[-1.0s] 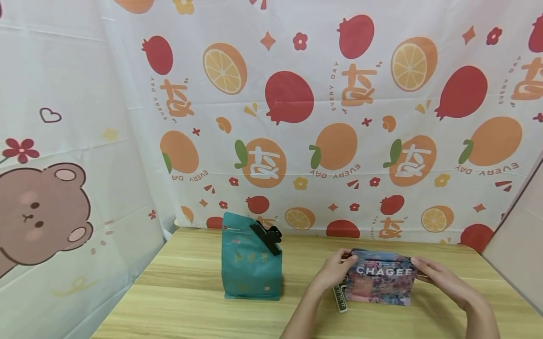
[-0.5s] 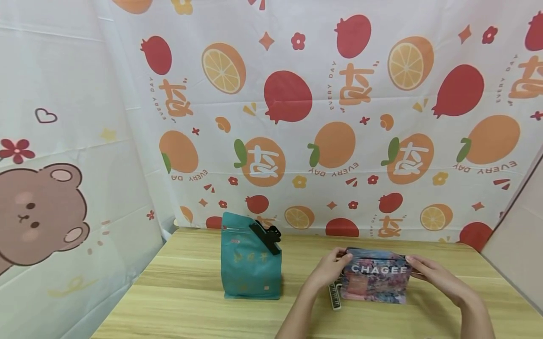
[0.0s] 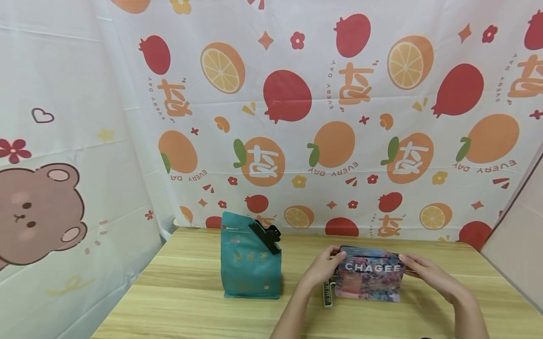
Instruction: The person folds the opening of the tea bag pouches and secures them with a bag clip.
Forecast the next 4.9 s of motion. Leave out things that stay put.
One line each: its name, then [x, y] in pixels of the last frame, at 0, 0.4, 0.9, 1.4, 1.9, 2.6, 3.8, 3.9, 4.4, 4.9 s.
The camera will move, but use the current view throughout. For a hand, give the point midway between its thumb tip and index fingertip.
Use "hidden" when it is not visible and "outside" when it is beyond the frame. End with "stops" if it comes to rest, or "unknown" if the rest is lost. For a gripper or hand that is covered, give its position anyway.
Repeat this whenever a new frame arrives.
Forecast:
floral CHAGEE tea pouch: [370, 274] [364, 273] [357, 272] [353, 269] [350, 269] stops
white metal bag clip: [327, 286] [321, 283] [316, 282] [312, 280] [310, 280] [309, 274] stops
left hand: [332, 254] [325, 251] [319, 249] [315, 245] [312, 244] [314, 245] [359, 249] [358, 249] stops
right hand: [388, 259] [382, 257] [374, 256] [368, 253] [365, 254] [364, 253] [362, 247] [363, 247] [362, 251] [361, 252]

